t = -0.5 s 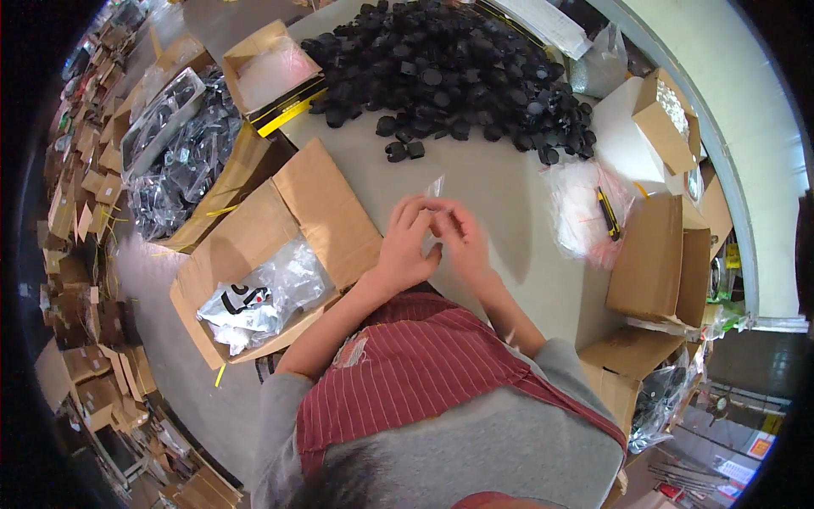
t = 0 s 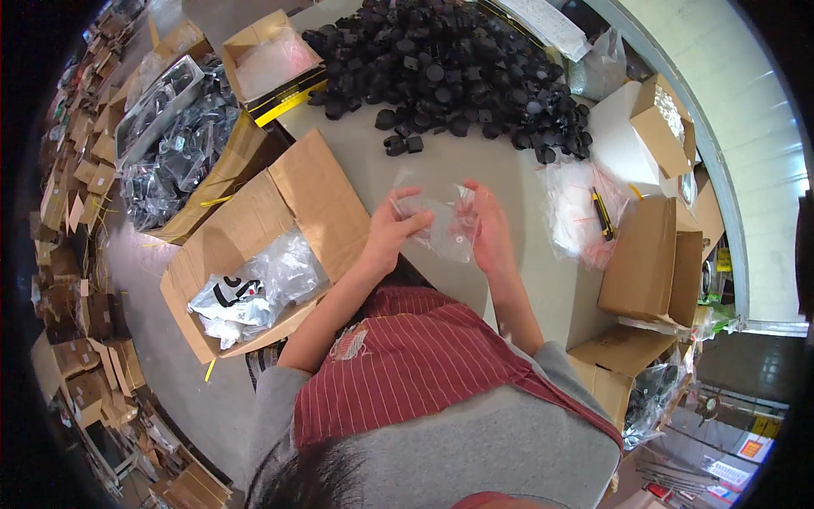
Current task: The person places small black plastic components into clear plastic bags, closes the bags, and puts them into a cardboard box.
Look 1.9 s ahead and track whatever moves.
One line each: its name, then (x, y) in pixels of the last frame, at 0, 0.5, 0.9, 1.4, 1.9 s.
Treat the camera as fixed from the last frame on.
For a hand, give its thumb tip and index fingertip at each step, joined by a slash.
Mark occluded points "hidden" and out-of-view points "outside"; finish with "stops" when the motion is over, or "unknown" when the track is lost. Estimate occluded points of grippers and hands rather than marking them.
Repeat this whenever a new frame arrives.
small clear zip bag: (434, 219) (416, 208) (413, 211) (419, 217) (411, 214)
left hand: (428, 214)/(418, 193) (397, 204)/(392, 189) (435, 229)/(423, 228) (424, 230)/(420, 234) (397, 224)/(390, 214)
right hand: (474, 195)/(467, 183) (463, 224)/(460, 223) (426, 244)/(431, 248) (447, 227)/(449, 231) (425, 207)/(423, 189)

